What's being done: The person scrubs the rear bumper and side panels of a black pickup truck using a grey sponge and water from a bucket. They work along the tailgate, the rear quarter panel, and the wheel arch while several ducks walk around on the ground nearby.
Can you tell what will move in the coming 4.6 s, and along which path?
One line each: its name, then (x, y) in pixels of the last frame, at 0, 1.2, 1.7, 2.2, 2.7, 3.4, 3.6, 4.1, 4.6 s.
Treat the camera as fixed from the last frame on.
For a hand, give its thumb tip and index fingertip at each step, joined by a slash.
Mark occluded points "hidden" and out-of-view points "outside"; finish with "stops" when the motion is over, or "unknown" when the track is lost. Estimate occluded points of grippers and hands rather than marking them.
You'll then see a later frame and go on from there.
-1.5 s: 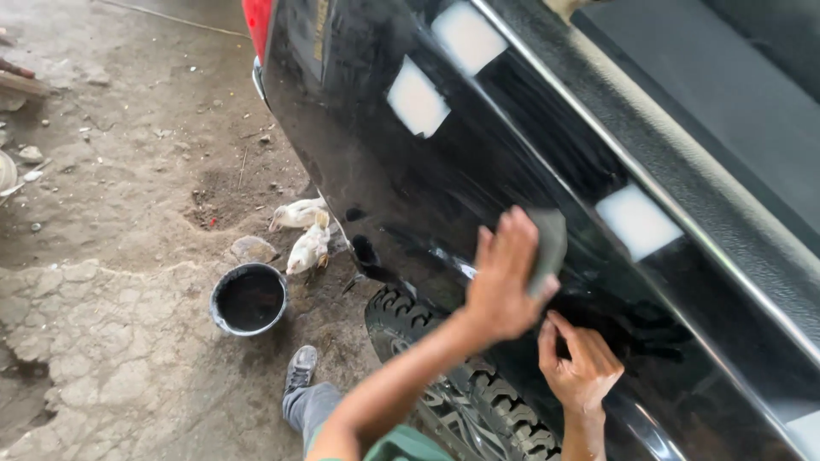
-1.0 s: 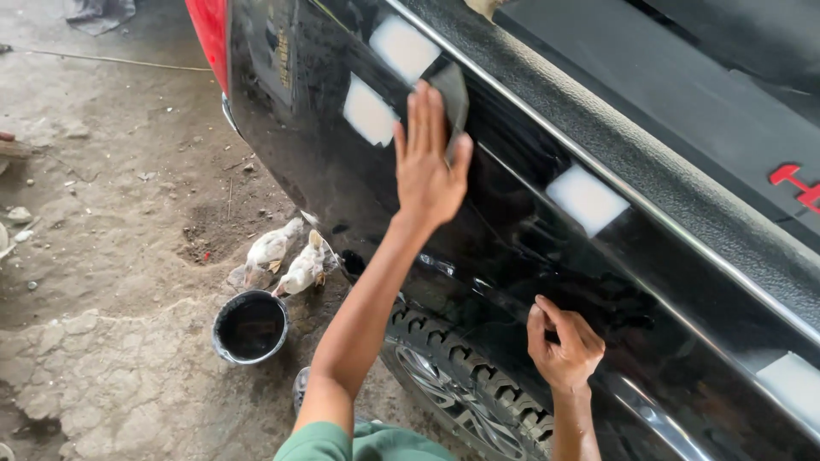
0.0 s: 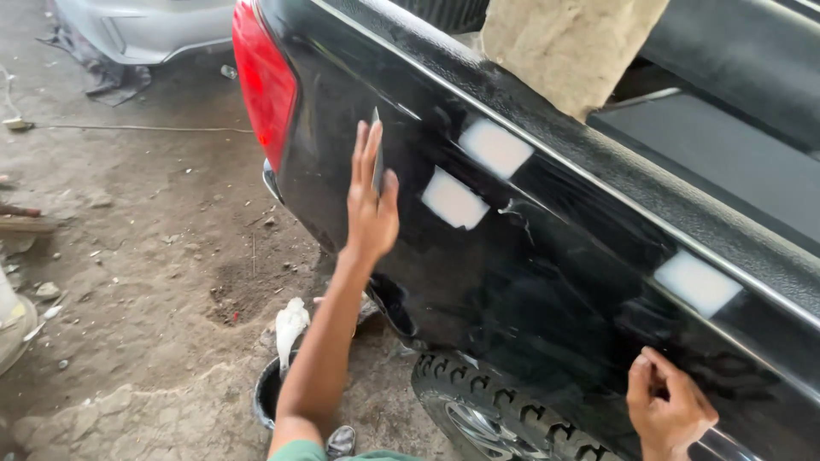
grey sanding sponge: (377, 151) (398, 112) (450, 151) (397, 117) (385, 120) (427, 171) (474, 222) (396, 161) (372, 110)
left hand: (389, 172)/(376, 125) (418, 134)/(401, 87) (460, 167)/(449, 116) (411, 155)/(409, 98) (406, 140)/(376, 100) (434, 195)/(423, 152) (471, 230)/(459, 175) (409, 178)/(386, 139) (404, 131)/(381, 92)
right hand: (648, 360)/(652, 353) (666, 317)/(665, 324) (659, 314)/(654, 314) (649, 313)/(644, 315) (647, 317)/(647, 317) (639, 314)/(640, 318) (640, 317)/(641, 315) (639, 313)/(636, 316) (639, 318)/(636, 322)

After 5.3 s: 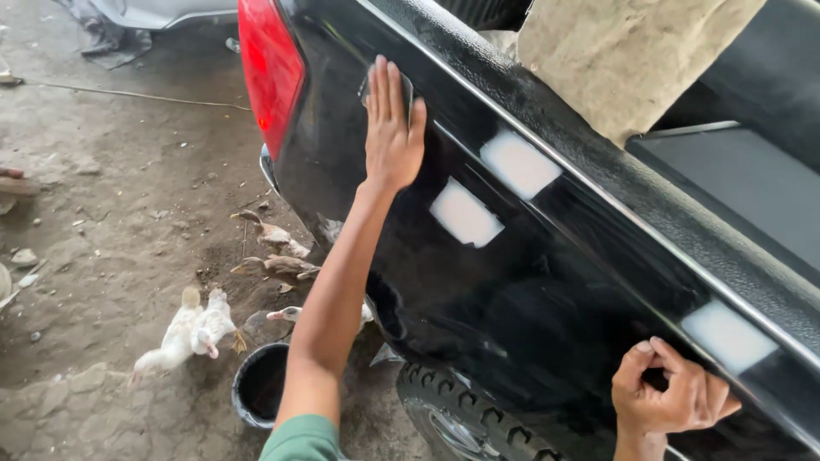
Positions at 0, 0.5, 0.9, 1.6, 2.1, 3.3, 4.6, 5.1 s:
grey sanding sponge: (395, 95) (441, 145) (456, 165) (350, 70) (362, 50) (309, 22) (391, 94) (453, 225)
left hand: (433, 110)/(402, 70) (468, 171)/(466, 117) (466, 180)/(477, 128) (375, 92)/(366, 48) (366, 52)/(343, 8) (326, 27)/outside (428, 114)/(372, 84) (476, 238)/(432, 201)
right hand: (650, 351)/(654, 347) (621, 244)/(630, 238) (623, 245)/(630, 241) (631, 260)/(642, 253) (639, 265)/(647, 256) (629, 249)/(636, 247) unknown

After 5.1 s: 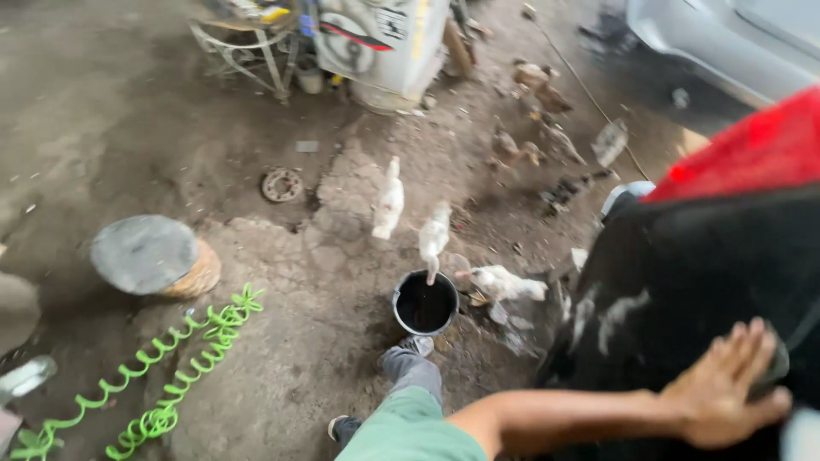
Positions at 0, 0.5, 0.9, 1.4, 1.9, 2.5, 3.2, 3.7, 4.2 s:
grey sanding sponge: (769, 361) (755, 348) (721, 333) (693, 327) (702, 319) (649, 330) (577, 359) (579, 393) (593, 456)
left hand: (785, 392)/(769, 326) (765, 387)/(751, 322) (732, 350)/(724, 289) (709, 343)/(735, 291) (709, 340)/(705, 287) (659, 365)/(647, 322) (592, 400)/(591, 370) (590, 419)/(581, 376) outside/(586, 418)

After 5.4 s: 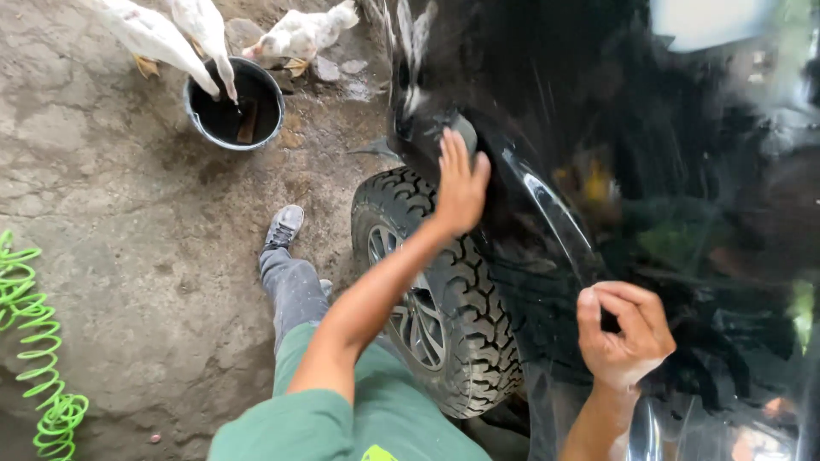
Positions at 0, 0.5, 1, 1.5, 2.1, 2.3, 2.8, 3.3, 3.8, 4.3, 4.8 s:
grey sanding sponge: (464, 138) (479, 128) (506, 207) (496, 189) (459, 106) (521, 180) (381, 165) (281, 110) (303, 140) (357, 122) (476, 159)
left hand: (492, 174)/(463, 143) (499, 162)/(468, 126) (516, 219)/(484, 178) (510, 201)/(475, 160) (493, 160)/(475, 123) (535, 202)/(501, 152) (368, 161)/(379, 169) (263, 131)/(255, 125) (259, 152)/(269, 153) (358, 102)/(377, 100) unknown
right hand: (589, 282)/(596, 289) (576, 291)/(585, 296) (579, 290)/(589, 294) (571, 279)/(580, 286) (575, 270)/(585, 277) (599, 273)/(607, 284) (395, 174)/(400, 161) (297, 116)/(293, 107) (312, 116)/(311, 118) (369, 99)/(366, 97) (494, 149)/(489, 134)

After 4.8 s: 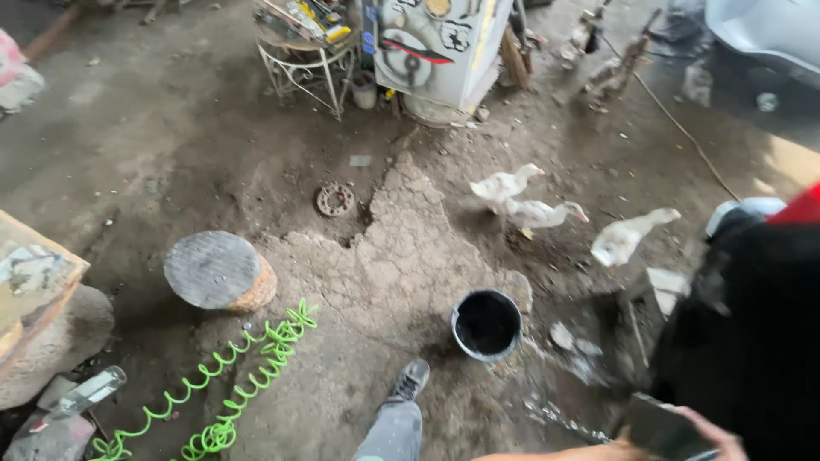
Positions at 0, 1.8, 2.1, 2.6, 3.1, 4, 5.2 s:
grey sanding sponge: (666, 430) outside outside outside outside outside outside

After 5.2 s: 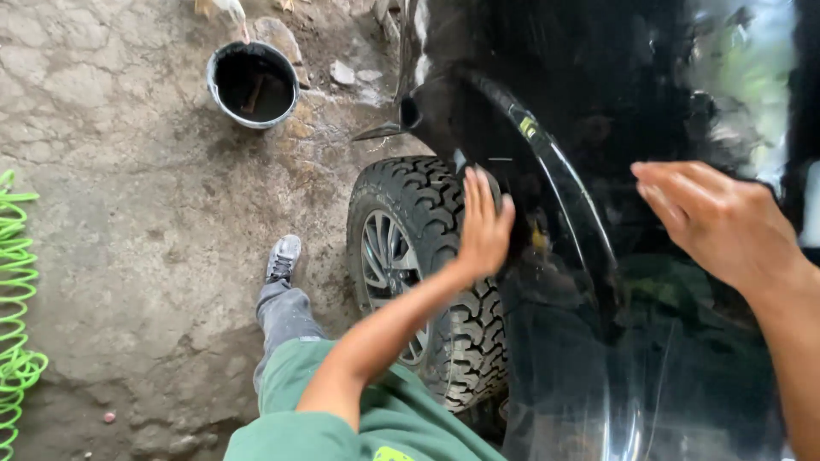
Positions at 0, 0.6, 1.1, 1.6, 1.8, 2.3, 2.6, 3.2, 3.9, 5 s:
grey sanding sponge: (489, 192) (509, 265) (475, 187) (499, 258) (473, 217) (465, 168) (440, 150) (455, 145) (525, 149) (589, 225)
left hand: (519, 221)/(485, 186) (525, 259)/(482, 218) (501, 207)/(465, 179) (516, 259)/(478, 226) (499, 225)/(462, 202) (493, 191)/(464, 164) (460, 163)/(439, 150) (472, 158)/(451, 133) (532, 150)/(503, 105) (593, 228)/(578, 159)
right hand: (643, 198)/(638, 173) (619, 226)/(623, 202) (621, 228)/(628, 200) (619, 232)/(625, 206) (620, 227)/(626, 201) (617, 182)/(620, 157) (622, 204)/(625, 176) (628, 208)/(632, 180) (618, 210)/(628, 183) (625, 178)/(632, 158)

